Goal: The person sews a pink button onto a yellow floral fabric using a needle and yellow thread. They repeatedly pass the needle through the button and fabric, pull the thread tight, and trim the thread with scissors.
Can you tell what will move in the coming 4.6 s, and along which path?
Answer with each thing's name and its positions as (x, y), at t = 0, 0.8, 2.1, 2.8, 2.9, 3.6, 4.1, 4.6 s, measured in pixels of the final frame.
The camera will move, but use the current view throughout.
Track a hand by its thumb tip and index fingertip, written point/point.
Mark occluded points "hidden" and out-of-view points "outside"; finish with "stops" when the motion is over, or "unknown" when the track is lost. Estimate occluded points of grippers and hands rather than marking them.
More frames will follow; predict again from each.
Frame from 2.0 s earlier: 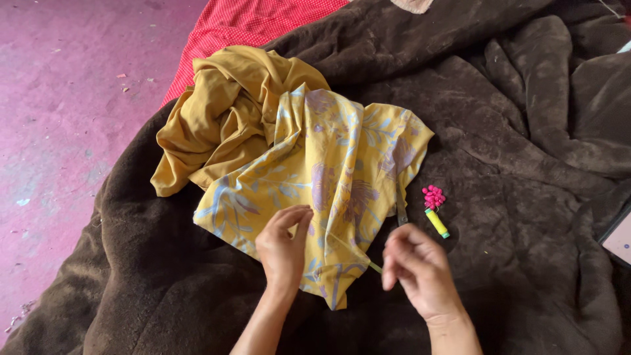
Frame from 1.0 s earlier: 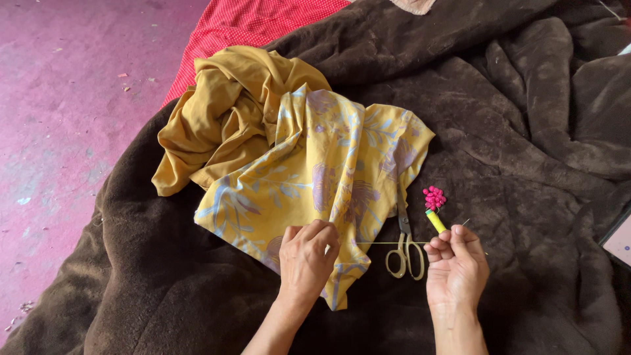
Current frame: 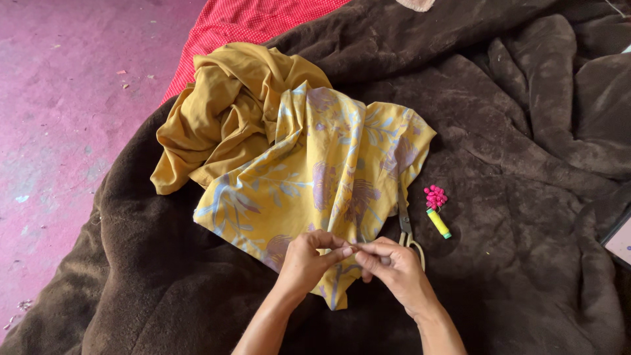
needle with yellow thread: (355, 247) (357, 246) (382, 232) (398, 229) (399, 229) (416, 223) (399, 230) (360, 241)
left hand: (349, 252)/(345, 248) (337, 232)/(345, 231) (358, 255)/(348, 253) (365, 257)/(349, 254) (366, 256)/(350, 253) (330, 231)/(321, 230) (335, 251)/(322, 236) (351, 276)/(339, 255)
right hand: (361, 255)/(353, 250) (359, 255)/(358, 256) (374, 243)/(372, 247) (391, 234)/(391, 235) (392, 235)/(393, 234) (403, 231)/(405, 225) (395, 234)/(393, 225) (353, 279)/(352, 246)

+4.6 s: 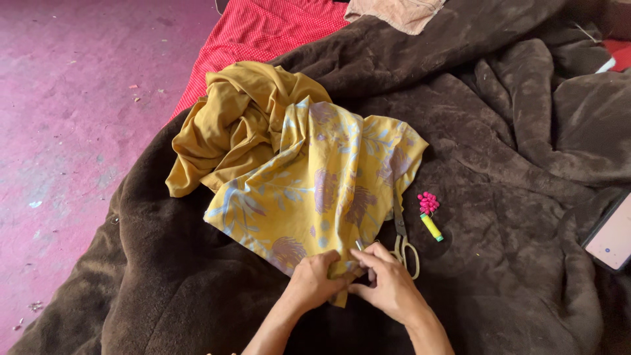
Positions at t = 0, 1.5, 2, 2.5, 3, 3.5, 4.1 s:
needle with yellow thread: (359, 247) (422, 241) (410, 260) (399, 278) (388, 295) hidden hidden
left hand: (349, 282)/(338, 261) (352, 245)/(385, 270) (349, 219)/(353, 219) (359, 233)/(353, 210) (371, 245)/(356, 207) (376, 256)/(361, 210) (380, 263)/(366, 214)
right hand: (352, 285)/(351, 252) (403, 255)/(407, 241) (405, 253)/(399, 243) (394, 254)/(388, 242) (395, 289)/(386, 278) (378, 266)/(376, 253) (383, 265)/(385, 251)

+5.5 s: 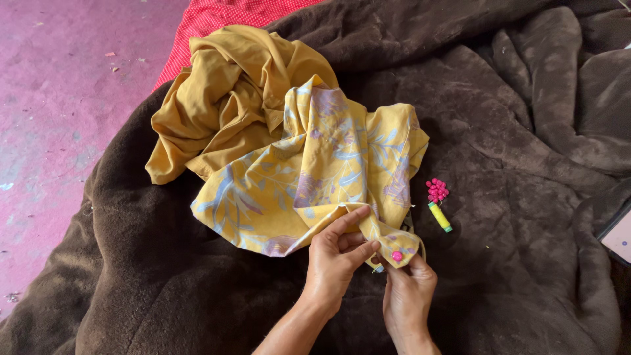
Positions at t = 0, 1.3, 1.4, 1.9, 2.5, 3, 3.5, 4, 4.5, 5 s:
needle with yellow thread: (380, 240) (382, 241) (398, 242) (554, 253) (550, 254) (529, 257) (529, 255) (528, 256) (439, 242) (385, 257)
pink button: hidden hidden hidden hidden hidden hidden hidden hidden (395, 220) (371, 250)
left hand: (378, 245)/(367, 209) (375, 252)/(369, 216) (373, 252)/(366, 215) (367, 243)/(357, 208) (364, 242)/(353, 209) (379, 213)/(373, 199) (435, 194)/(440, 190) (438, 193)/(437, 188) (388, 219)/(393, 215) (368, 253)/(365, 235)
right hand: (383, 253)/(386, 240) (384, 244)/(388, 239) (405, 239)/(406, 233) (567, 257)/(556, 258) (560, 259)/(554, 258) (545, 255)/(535, 259) (545, 254)/(538, 246) (541, 254)/(533, 247) (448, 249)/(446, 241) (388, 264)/(387, 253)

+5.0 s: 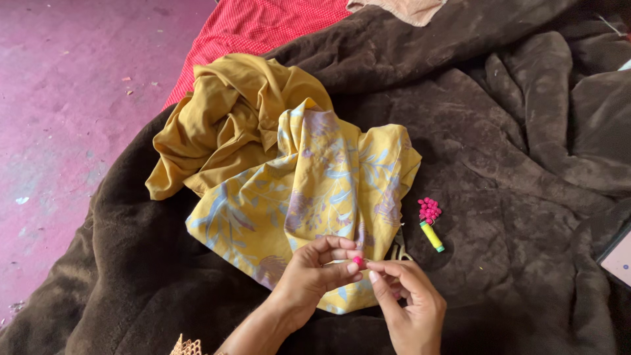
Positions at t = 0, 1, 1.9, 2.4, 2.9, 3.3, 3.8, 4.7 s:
needle with yellow thread: (371, 268) (371, 266) (370, 266) (432, 267) (496, 299) (513, 308) (503, 298) (437, 257)
pink button: (359, 261) (361, 263) hidden hidden (379, 290) (392, 290) (382, 291) (382, 287)
left hand: (353, 264)/(353, 247) (356, 264)/(353, 240) (361, 274)/(361, 263) (359, 274)/(357, 266) (369, 291)/(372, 279) (399, 324)/(397, 329) (356, 282)/(365, 278) (349, 280)/(365, 278)
right hand: (374, 275)/(372, 264) (379, 273)/(376, 259) (370, 271)/(372, 263) (440, 268)/(440, 262) (499, 305)/(497, 303) (522, 313)/(514, 305) (506, 301)/(502, 303) (442, 260)/(443, 251)

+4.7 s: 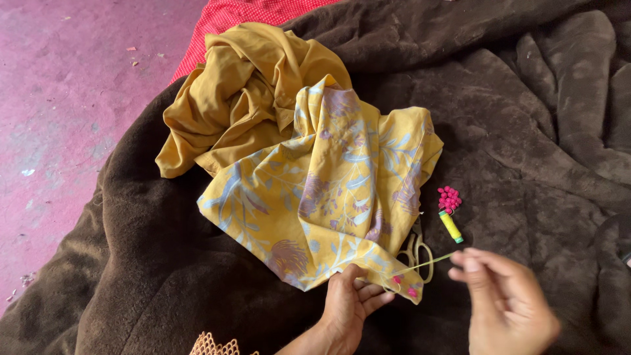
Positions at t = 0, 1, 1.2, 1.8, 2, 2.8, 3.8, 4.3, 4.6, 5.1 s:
needle with yellow thread: (463, 254) (412, 284) (409, 282) (406, 280) (405, 280) (397, 278) (390, 268) (391, 270) (399, 258) (403, 259)
pink button: (396, 279) (389, 273) (390, 273) (390, 275) (391, 275) (390, 274) (380, 262) (378, 257) (390, 248) hidden
left hand: (361, 269)/(378, 267) (381, 267)/(384, 266) (381, 268)/(383, 266) (381, 267)/(381, 264) (383, 268)/(379, 264) (386, 273)/(380, 260) (366, 255)/(367, 249) (362, 250)/(370, 249) (366, 245)/(360, 262) (380, 256)/(380, 256)
right hand: (469, 258)/(471, 249) (413, 284)/(412, 271) (409, 284)/(408, 272) (406, 283)/(404, 272) (405, 283)/(403, 273) (396, 278)/(399, 269) (394, 269)/(392, 254) (395, 272)/(392, 251) (404, 261)/(400, 252) (409, 258)/(404, 246)

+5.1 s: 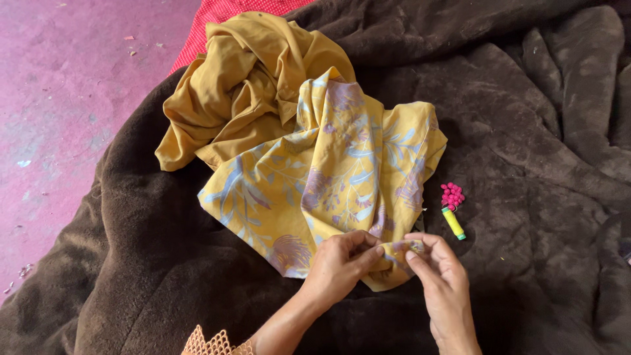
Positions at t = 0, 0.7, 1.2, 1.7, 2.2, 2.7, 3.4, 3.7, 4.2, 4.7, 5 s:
needle with yellow thread: (404, 252) (522, 262) (473, 257) (412, 262) (412, 264) (444, 253) (477, 257) (407, 283) (384, 260) (383, 258) (382, 255)
pink button: hidden hidden hidden hidden (390, 246) (370, 228) (375, 234) stops
left hand: (381, 249)/(381, 249) (366, 240)/(363, 242) (386, 254)/(373, 242) (395, 284)/(402, 273) (382, 250)/(394, 253) (358, 227)/(368, 228) (367, 233)/(361, 233) (364, 234)/(362, 229) (362, 234)/(364, 231) stops
right hand: (410, 252)/(405, 240) (534, 263)/(528, 263) (477, 257)/(480, 236) (418, 252)/(407, 252) (415, 254)/(408, 247) (449, 254)/(450, 242) (487, 258)/(499, 237) (415, 284)/(405, 276) (386, 266)/(384, 256) (387, 264)/(388, 255) (386, 259)/(386, 249)

